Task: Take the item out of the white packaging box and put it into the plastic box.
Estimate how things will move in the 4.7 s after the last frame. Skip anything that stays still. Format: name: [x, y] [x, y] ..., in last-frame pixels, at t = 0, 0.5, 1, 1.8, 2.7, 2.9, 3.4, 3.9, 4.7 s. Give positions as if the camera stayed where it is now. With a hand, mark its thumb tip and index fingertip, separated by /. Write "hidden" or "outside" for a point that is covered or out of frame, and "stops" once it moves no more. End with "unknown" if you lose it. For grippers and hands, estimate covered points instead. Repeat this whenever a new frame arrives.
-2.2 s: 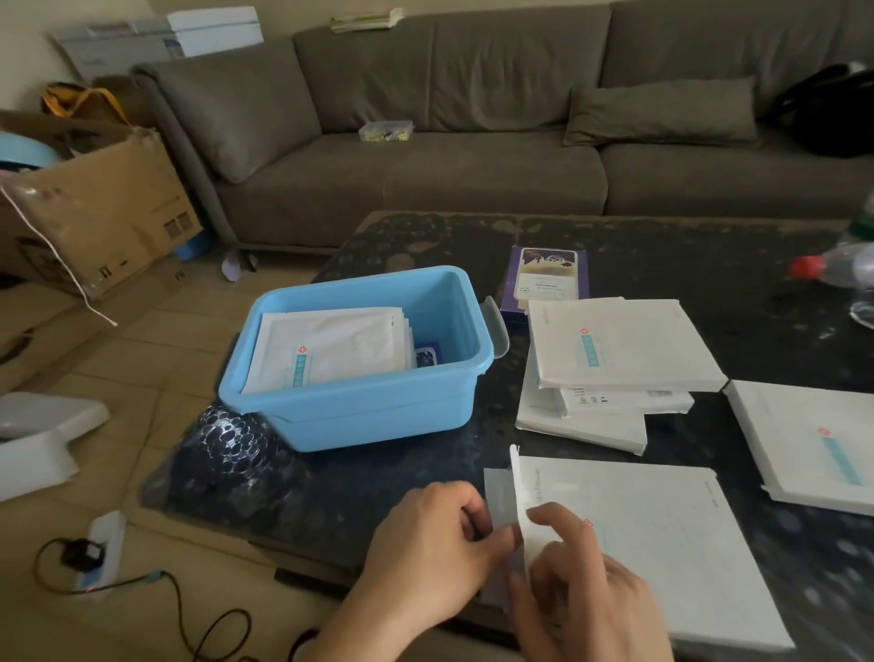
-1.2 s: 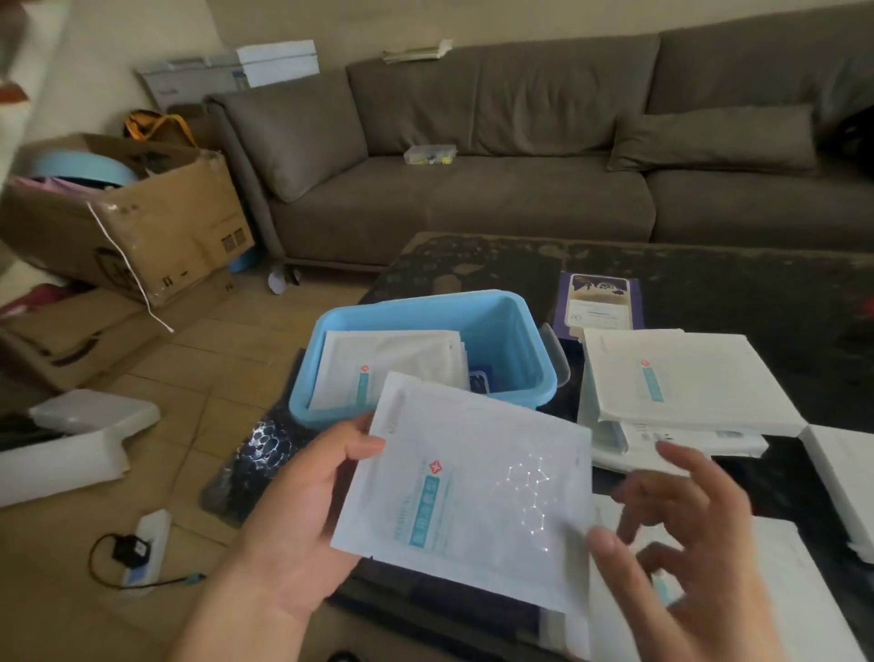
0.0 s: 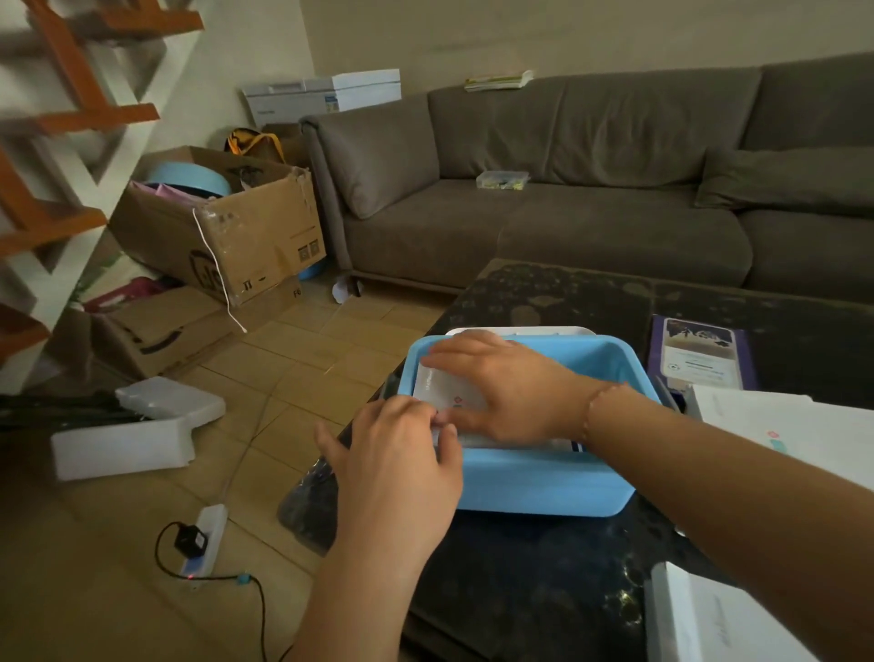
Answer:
white face mask sachet: [467, 397] [458, 410] [492, 409] [492, 409] [492, 409] hidden hidden hidden hidden
white face mask sachet: hidden hidden hidden outside [574, 543] [557, 439] [490, 397] [490, 406] [489, 410]
white packaging box: [724, 625] [724, 625] [724, 625] outside [758, 652] [758, 652] [758, 652] [758, 652] outside
left hand: [448, 413]/[446, 416] [446, 412]/[440, 402] [623, 607]/[619, 598] [701, 661]/outside [479, 498]/[509, 515] [481, 411]/[489, 408] [427, 419]/[437, 407] [438, 424]/[443, 429] [681, 626]/[659, 646]
right hand: [432, 412]/[418, 356] [432, 428]/[415, 373] outside outside [725, 587]/[754, 514] [619, 428]/[657, 342] [510, 381]/[529, 338] [519, 406]/[529, 362] outside

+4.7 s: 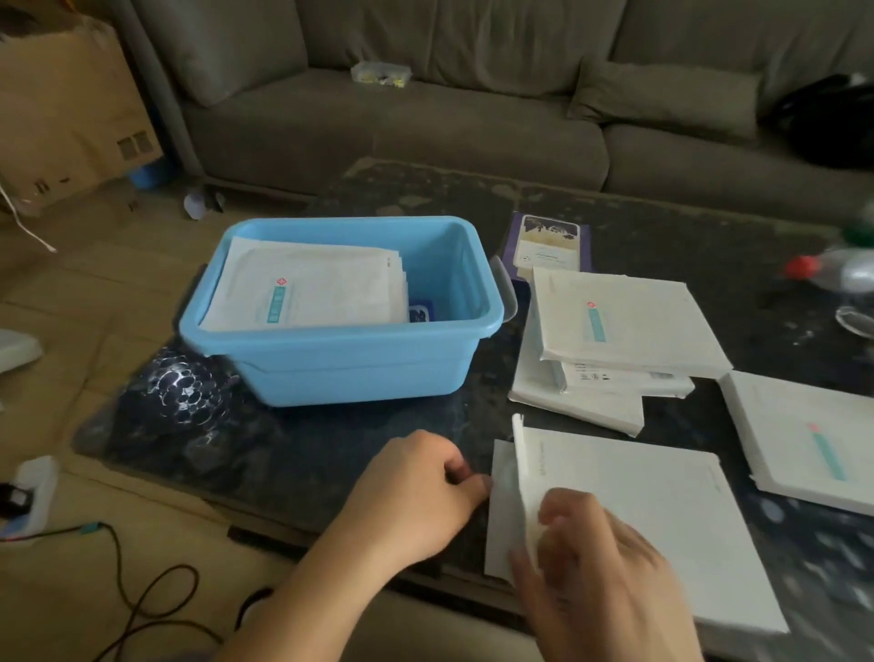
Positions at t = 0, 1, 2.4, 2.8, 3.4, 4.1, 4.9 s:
white face mask sachet: [504, 508] [435, 443] [331, 284] [333, 291] [312, 291] [315, 300] [323, 285]
white packaging box: [639, 525] [671, 489] [525, 442] [525, 442] [525, 442] [525, 442] [641, 518]
left hand: [497, 470]/[480, 491] [384, 422]/[417, 421] [254, 256]/[260, 227] [282, 251]/[270, 225] [246, 283]/[257, 229] [248, 287]/[275, 235] [493, 438]/[509, 392]
right hand: [510, 572]/[537, 531] [618, 526]/[644, 496] [357, 259]/[365, 227] [357, 274]/[374, 249] [277, 313]/[278, 240] [278, 313]/[261, 257] [560, 601]/[542, 514]

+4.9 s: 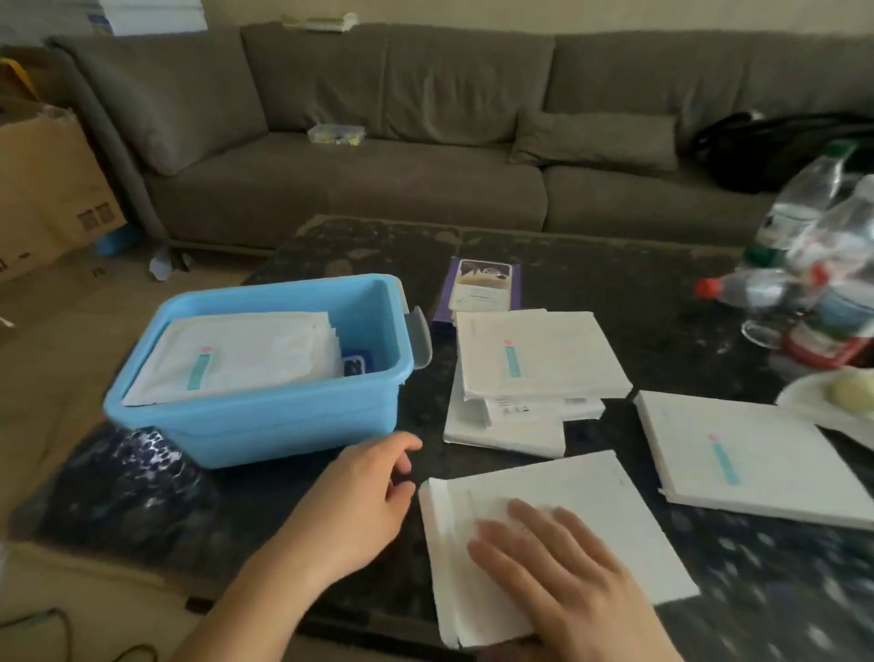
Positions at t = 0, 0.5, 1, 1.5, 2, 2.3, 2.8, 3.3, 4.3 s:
white packaging box: [546, 543] [540, 444] [539, 445] [531, 450] [527, 453] [523, 455] [525, 460] [519, 458] [827, 397]
left hand: [418, 479]/[432, 433] [450, 366]/[450, 360] [448, 390]/[454, 385] [452, 384]/[453, 384] [475, 406]/[467, 398] [492, 420]/[492, 391] [492, 422]/[521, 395] [499, 413]/[519, 394] [689, 477]/[651, 384]
right hand: [471, 633]/[463, 549] [641, 441]/[676, 377] [663, 410]/[673, 362] [629, 399]/[617, 399] [616, 405]/[608, 410] [560, 394]/[538, 373] [541, 419]/[544, 404] [526, 466]/[518, 454] outside

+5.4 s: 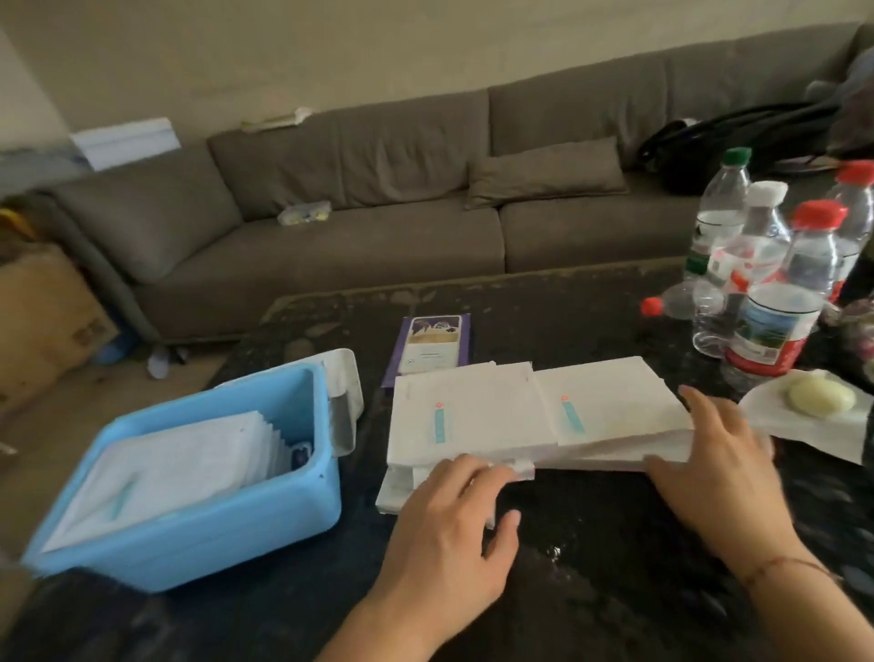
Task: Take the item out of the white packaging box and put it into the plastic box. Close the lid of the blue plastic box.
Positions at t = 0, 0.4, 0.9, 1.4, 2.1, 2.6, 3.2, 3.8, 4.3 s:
white packaging box: [612, 407] [573, 395] stops
white plastic lid with grey handle: [321, 369] [321, 369] [321, 369] [266, 374] [200, 313] [179, 447] [201, 450] [207, 448] [177, 452]
left hand: [528, 513]/[525, 471] [459, 486]/[382, 414] [343, 348]/[351, 334] [196, 330]/[177, 339] [55, 295]/[107, 316] [64, 485]/[61, 454] [77, 473]/[64, 441] [86, 477]/[80, 511] [91, 541]/[39, 491]
right hand: [641, 462]/[679, 387] [491, 470]/[517, 397] [372, 346]/[375, 338] [303, 358]/[330, 365] [265, 239]/[275, 271] [260, 424]/[258, 392] [283, 414]/[292, 392] [289, 408]/[308, 401] [230, 499]/[283, 394]

